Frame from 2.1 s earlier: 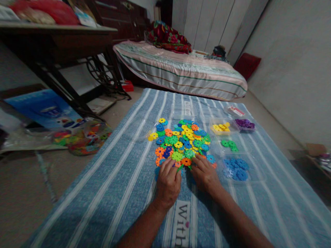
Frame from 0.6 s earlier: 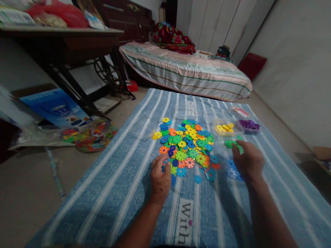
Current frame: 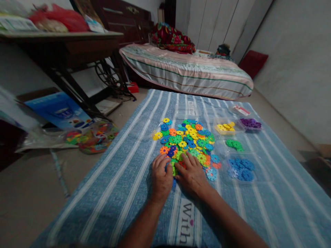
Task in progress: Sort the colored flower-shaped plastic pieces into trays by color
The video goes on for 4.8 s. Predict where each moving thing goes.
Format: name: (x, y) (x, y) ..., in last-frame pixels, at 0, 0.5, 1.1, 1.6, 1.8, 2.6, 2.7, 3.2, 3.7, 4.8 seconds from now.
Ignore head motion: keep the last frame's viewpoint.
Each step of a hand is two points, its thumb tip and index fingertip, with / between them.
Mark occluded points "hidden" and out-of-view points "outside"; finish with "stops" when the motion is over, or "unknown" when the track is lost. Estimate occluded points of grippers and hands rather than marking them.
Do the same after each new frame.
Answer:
green flower-shaped piece: hidden hidden hidden hidden hidden (194, 152) (192, 152) (208, 145) hidden hidden
left hand: (168, 163)/(171, 161) (175, 167)/(173, 160) (172, 166)/(173, 160) (171, 167)/(171, 160) (171, 167)/(171, 160) (177, 165)/(177, 157) (179, 166)/(179, 158) (183, 159)/(181, 152) (178, 159)/(179, 151) (179, 160)/(177, 155)
right hand: (175, 176)/(175, 164) (183, 171)/(181, 167) (178, 167)/(179, 165) (177, 166)/(176, 163) (178, 164)/(176, 164) (192, 155)/(194, 151) (190, 156)/(192, 153) (208, 147)/(206, 149) (187, 160)/(187, 156) (194, 155)/(194, 158)

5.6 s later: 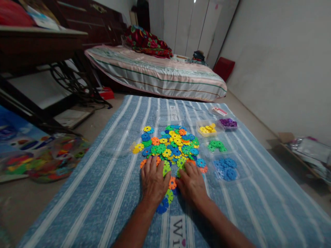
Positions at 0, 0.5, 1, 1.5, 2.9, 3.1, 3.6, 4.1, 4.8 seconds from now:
left hand: (167, 171)/(164, 162) (167, 170)/(163, 163) (167, 170)/(163, 163) (166, 170)/(163, 163) (168, 170)/(170, 165) (167, 170)/(169, 165) (156, 163)/(156, 161) (148, 155)/(148, 154) (149, 155)/(149, 153)
right hand: (179, 178)/(179, 173) (190, 160)/(190, 160) (198, 156)/(196, 162) (190, 158)/(190, 154) (186, 188)/(182, 183) (188, 193)/(182, 188) (201, 194)/(196, 190) (198, 189)/(195, 187) (157, 212)/(158, 206)

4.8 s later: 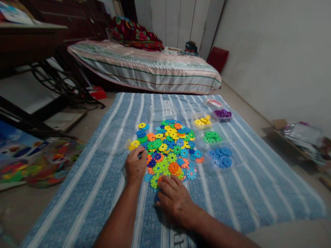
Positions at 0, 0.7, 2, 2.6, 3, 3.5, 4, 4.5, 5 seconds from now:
right hand: (156, 204)/(157, 198) (188, 175)/(186, 171) (177, 187)/(175, 183) (174, 177)/(172, 177) (172, 178)/(170, 178) (176, 166)/(174, 167) (176, 170)/(173, 171) (180, 163)/(176, 161) (171, 155)/(171, 148)

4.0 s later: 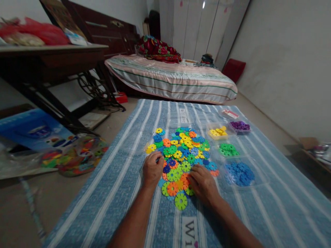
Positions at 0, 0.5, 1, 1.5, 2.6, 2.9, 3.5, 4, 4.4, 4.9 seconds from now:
orange flower-shaped piece: hidden hidden hidden hidden (186, 179) (186, 179) (183, 178) (189, 165) (207, 112) (204, 121)
right hand: (190, 177)/(187, 178) (195, 171)/(191, 168) (186, 161)/(186, 154) (169, 153)/(172, 147) (192, 176)/(190, 175) (189, 187)/(190, 177) (189, 182)/(187, 178) (195, 166)/(192, 170) (210, 115)/(211, 119) (201, 172)/(200, 174)

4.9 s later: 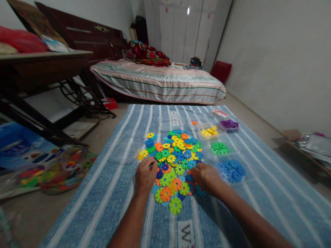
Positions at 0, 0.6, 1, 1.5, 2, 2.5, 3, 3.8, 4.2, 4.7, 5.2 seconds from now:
orange flower-shaped piece: (190, 178) (191, 174) (194, 180) (193, 178) (195, 185) (198, 133) (197, 123) stops
orange flower-shaped piece: (208, 173) (208, 173) (208, 173) (208, 173) (208, 173) (208, 173) (208, 173) (205, 171) (201, 120) (198, 123) (198, 123)
right hand: (195, 175)/(194, 177) (192, 181)/(194, 176) (194, 182)/(197, 180) (195, 183)/(193, 181) (193, 182)/(192, 180) (199, 130)/(197, 130) (203, 163)/(202, 167) (204, 170)/(201, 172) (205, 122)/(202, 123) (196, 172)/(196, 175) (191, 184)/(192, 185)

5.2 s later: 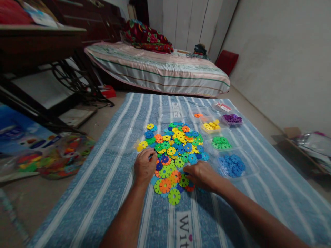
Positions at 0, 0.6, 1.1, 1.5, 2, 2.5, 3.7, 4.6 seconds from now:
orange flower-shaped piece: (190, 187) (191, 186) (192, 179) (191, 175) (190, 171) (192, 154) (151, 159) (150, 158)
light blue flower-shaped piece: (202, 187) (202, 187) (202, 187) (202, 187) (202, 187) (202, 187) (201, 184) (200, 180)
right hand: (189, 177)/(190, 177) (192, 186)/(192, 180) (195, 179)/(197, 180) (192, 177)/(195, 182) (195, 172)/(194, 177) (196, 156)/(192, 156) (205, 189)/(202, 182) (202, 185)/(200, 181)

